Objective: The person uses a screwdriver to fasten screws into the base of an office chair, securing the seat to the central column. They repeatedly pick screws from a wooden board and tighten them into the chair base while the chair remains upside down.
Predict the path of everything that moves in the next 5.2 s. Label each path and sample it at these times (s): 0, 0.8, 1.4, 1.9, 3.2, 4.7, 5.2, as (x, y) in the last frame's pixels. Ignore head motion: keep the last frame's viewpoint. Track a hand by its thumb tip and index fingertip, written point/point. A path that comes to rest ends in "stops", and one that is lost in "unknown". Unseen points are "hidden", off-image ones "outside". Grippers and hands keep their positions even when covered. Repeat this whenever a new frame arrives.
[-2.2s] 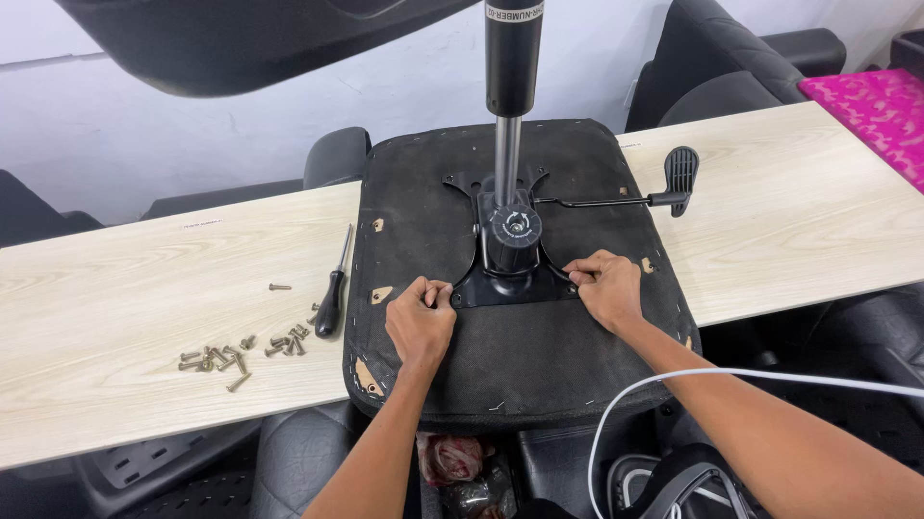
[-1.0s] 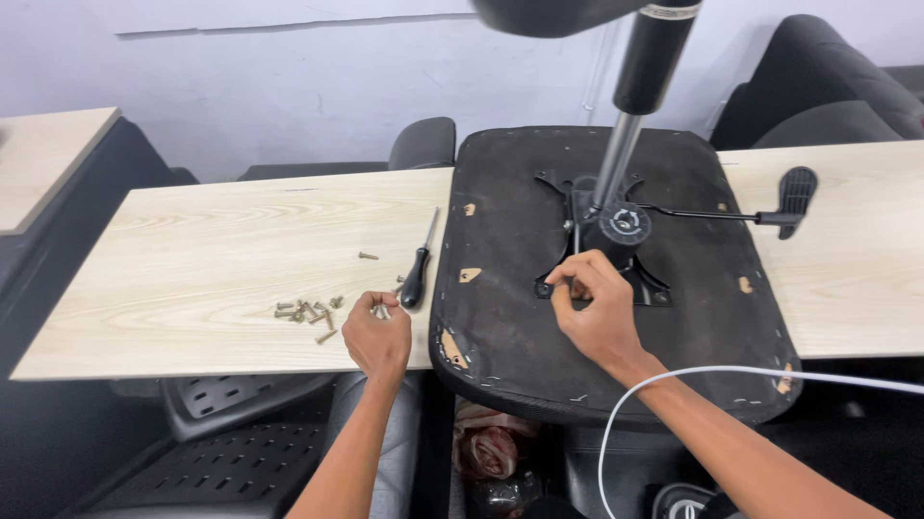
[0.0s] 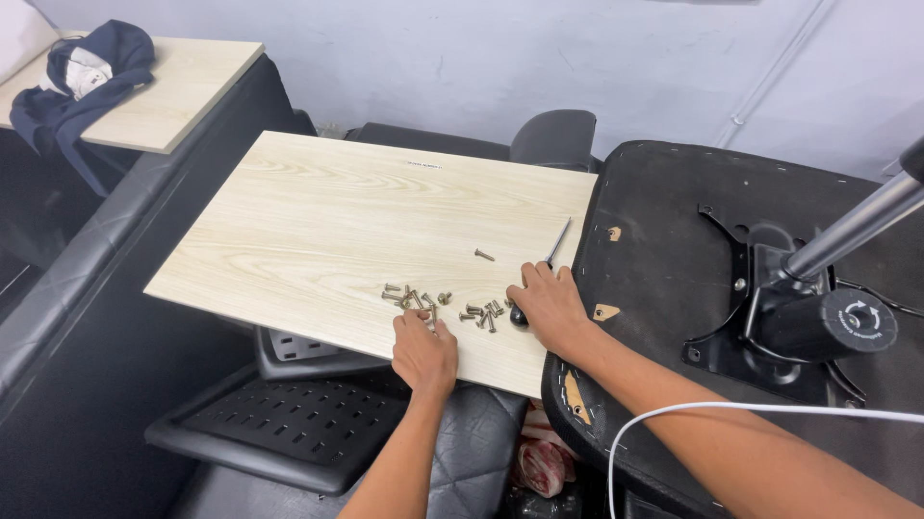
black-handled screwdriver: (543, 270) (545, 273) (548, 298) (554, 300) outside (913, 482) (915, 487)
black office chair: (787, 296) (787, 296) (787, 296) (787, 296) (787, 296) (773, 310) (776, 311)
brass screw: hidden hidden hidden hidden (644, 355) (648, 356) (673, 365)
left hand: (441, 323)/(423, 318) (444, 307)/(435, 306) (459, 327)/(452, 313) (457, 313)/(453, 316) (640, 350)/(647, 347) (651, 348)/(659, 356) (676, 375)/(663, 348)
right hand: (533, 314)/(515, 297) (551, 285)/(538, 256) (544, 348)/(534, 313) (558, 352)/(545, 311) outside (842, 391)/(882, 384) (840, 393)/(877, 386)

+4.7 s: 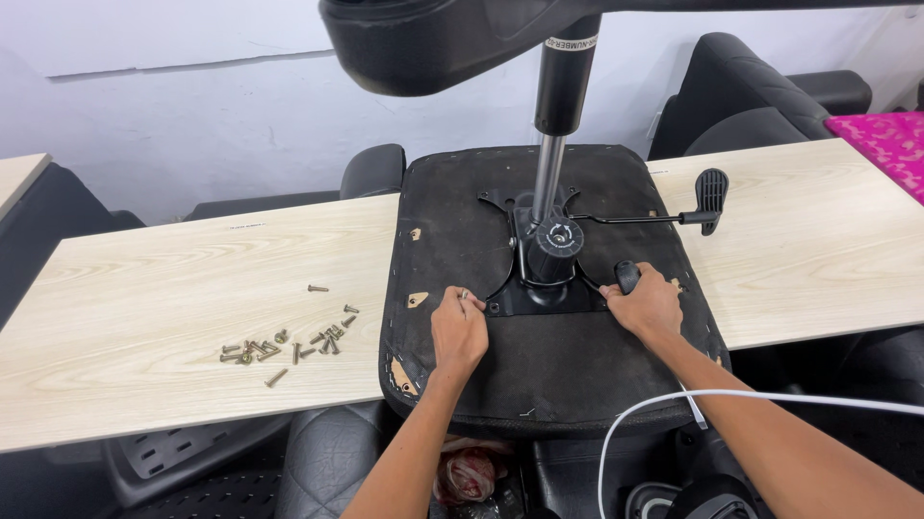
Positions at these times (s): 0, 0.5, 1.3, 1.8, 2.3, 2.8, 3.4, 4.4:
black-handled screwdriver: (657, 334) (657, 337) (629, 286) (627, 284) (627, 287) (624, 293) (658, 340) (625, 276)
brass screw: (463, 306) (485, 307) (490, 299) hidden hidden hidden (482, 301) (490, 304)
left hand: (462, 298)/(473, 303) (487, 314)/(476, 297) (487, 302)/(478, 299) (484, 302)/(478, 299) (485, 301)/(480, 304) (482, 305)/(478, 305) (481, 302)/(475, 297) (484, 307)/(494, 299)
right hand: (604, 289)/(630, 275) (602, 290)/(626, 278) (604, 291)/(626, 276) (603, 291)/(624, 275) (602, 293)/(623, 281) (601, 299)/(621, 286) (620, 296)/(622, 285) (629, 229)/(646, 219)

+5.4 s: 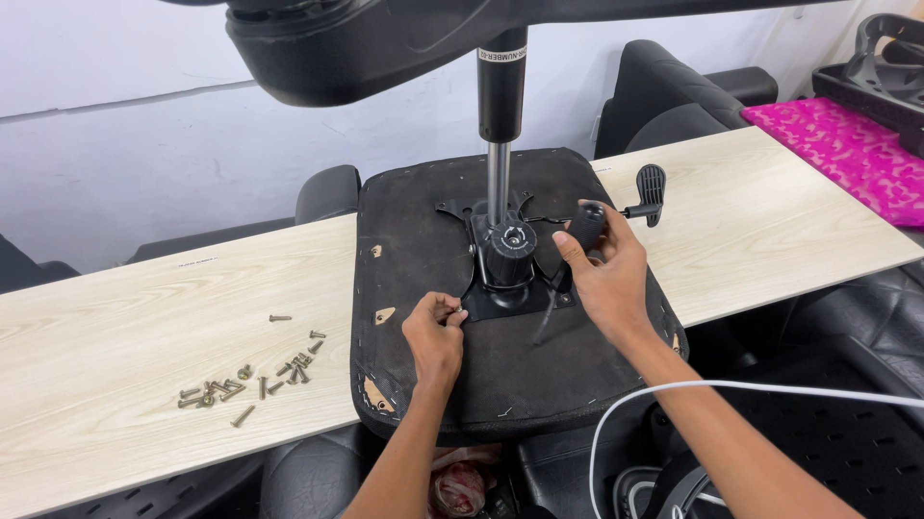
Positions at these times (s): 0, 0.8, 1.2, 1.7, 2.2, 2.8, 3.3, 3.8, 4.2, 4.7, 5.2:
black-handled screwdriver: (567, 265) (593, 315) (590, 315) (588, 306) (519, 354) (448, 383) (551, 394) (614, 370) (618, 365) (620, 365) hidden
brass screw: hidden hidden hidden hidden (262, 386) (371, 321) (492, 335) (584, 295) (572, 293) (565, 295) (568, 306)
left hand: (460, 312)/(458, 304) (457, 311)/(453, 307) (465, 316)/(459, 301) (296, 382)/(295, 367) (281, 390)/(266, 380) (389, 323)/(385, 320) (505, 333)/(498, 335) (557, 333)/(538, 308) (554, 333)/(537, 305) (506, 321)/(473, 300) (503, 319)/(474, 301)
right hand: (555, 238)/(580, 206) (635, 295)/(633, 302) (633, 295)/(630, 302) (619, 256)/(627, 255) (511, 268)/(516, 269) (393, 323)/(392, 309) (499, 352)/(497, 331) (579, 298)/(589, 297) (571, 293)/(581, 293) (563, 294)/(577, 296) (562, 308)/(579, 310)

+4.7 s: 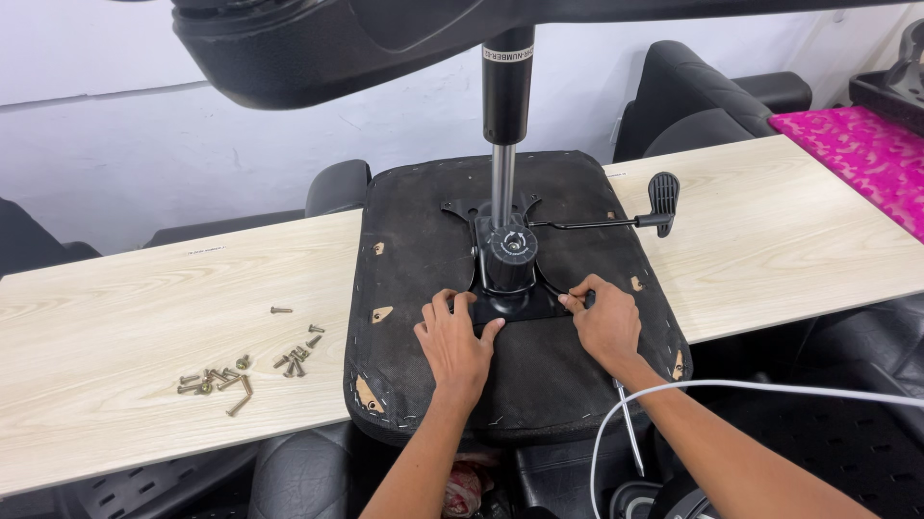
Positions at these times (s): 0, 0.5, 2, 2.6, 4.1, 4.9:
black-handled screwdriver: (615, 375) hidden (380, 343) (350, 358) (347, 361) (472, 385)
brass screw: hidden hidden hidden hidden (300, 361) (365, 341)
left hand: (500, 323)/(468, 300) (497, 321)/(469, 301) (309, 388)/(319, 379) (293, 361)/(282, 348) (296, 367)/(296, 361) (373, 342)/(374, 336)
right hand: (561, 299)/(575, 302) (559, 313)/(576, 316) (356, 349)/(354, 335) (326, 366)/(323, 352) (334, 368)/(330, 366) (370, 343)/(372, 330)

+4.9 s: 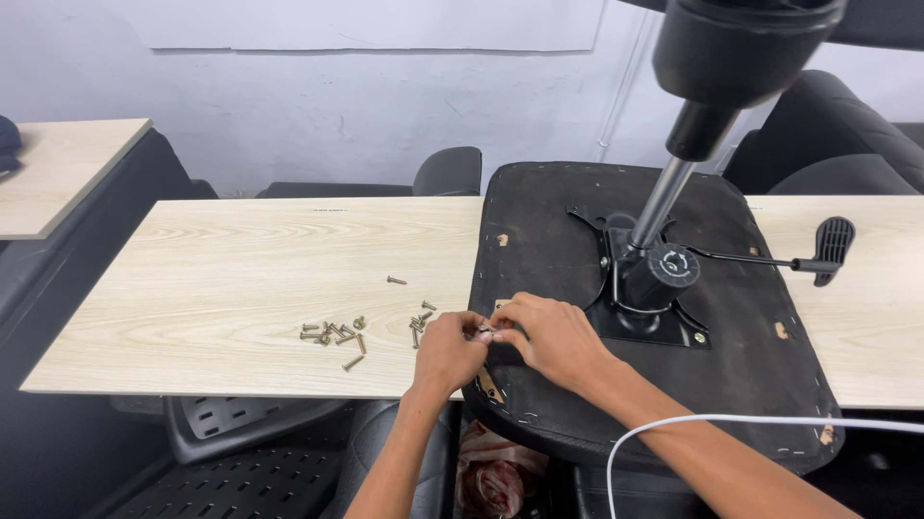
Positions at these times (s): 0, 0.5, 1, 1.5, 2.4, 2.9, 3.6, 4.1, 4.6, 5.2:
black-handled screwdriver: (593, 401) (697, 443) (746, 495) outside (887, 440) (782, 493) (713, 387) (637, 303) (641, 332) (630, 302)
black office chair: (641, 271) (647, 267) (650, 267) (649, 273) (654, 266) (673, 266) (682, 275) (668, 270) (665, 266) (662, 261)
brass screw: (485, 332) (599, 343) (686, 384) (715, 409) (839, 340) (727, 376) (623, 286) (577, 227) (569, 235) (565, 237)
left hand: (488, 333)/(487, 326) (466, 347)/(475, 348) (478, 338)/(455, 391) (474, 341)/(458, 390) (619, 428)/(619, 493) (574, 361)/(547, 386) (596, 386)/(556, 408) (543, 301)/(526, 303) (546, 310)/(537, 300) (542, 308)/(537, 305)
right hand: (498, 335)/(499, 322) (600, 348)/(593, 342) (688, 389)/(672, 375) (713, 415)/(699, 406) (835, 343)/(827, 339) (722, 378)/(715, 362) (617, 295)/(625, 282) (578, 229)/(590, 228) (572, 242)/(577, 235) (568, 242)/(574, 242)

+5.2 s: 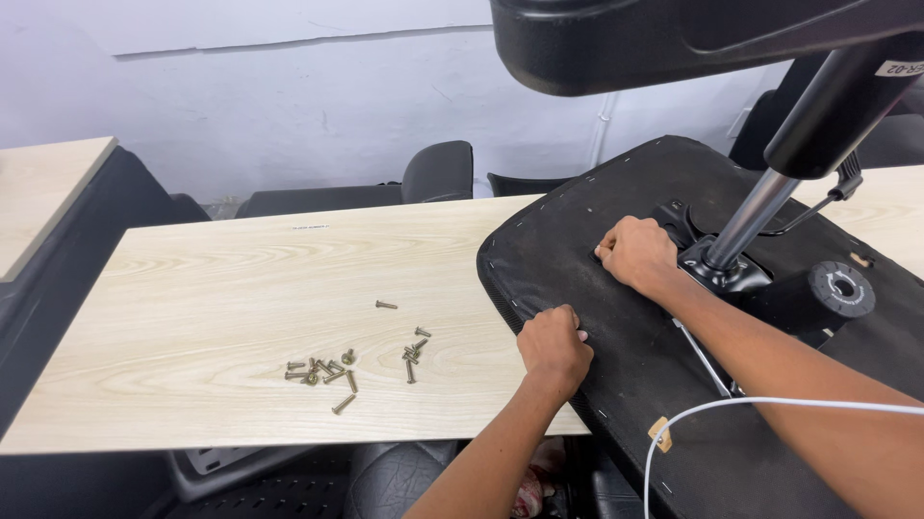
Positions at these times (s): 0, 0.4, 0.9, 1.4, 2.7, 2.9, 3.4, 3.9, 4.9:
black-handled screwdriver: (676, 320) (660, 315) (657, 313) (649, 311) (661, 307) (662, 310) (669, 308) (701, 388) (862, 514)
black office chair: (722, 281) (718, 282) (717, 276) (716, 272) (736, 268) (742, 274) (744, 277) (712, 297) (742, 297)
brass screw: (598, 252) (597, 256) hidden hidden hidden hidden hidden (669, 298) (669, 298)
left hand: (578, 337)/(572, 334) (577, 335)/(571, 333) (573, 330)/(568, 328) (571, 325)/(567, 321) (593, 359)/(588, 354) (600, 377)/(593, 377) (610, 411)/(596, 400) (613, 382)/(591, 358) (728, 427)/(664, 394)
right hand: (599, 254)/(604, 253) (594, 254)/(611, 258) (587, 246)/(601, 252) (589, 243)/(598, 245) (605, 238)/(614, 247) (605, 241)/(620, 242) (610, 236)/(638, 224) (623, 336)/(633, 340) (816, 374)/(812, 374)

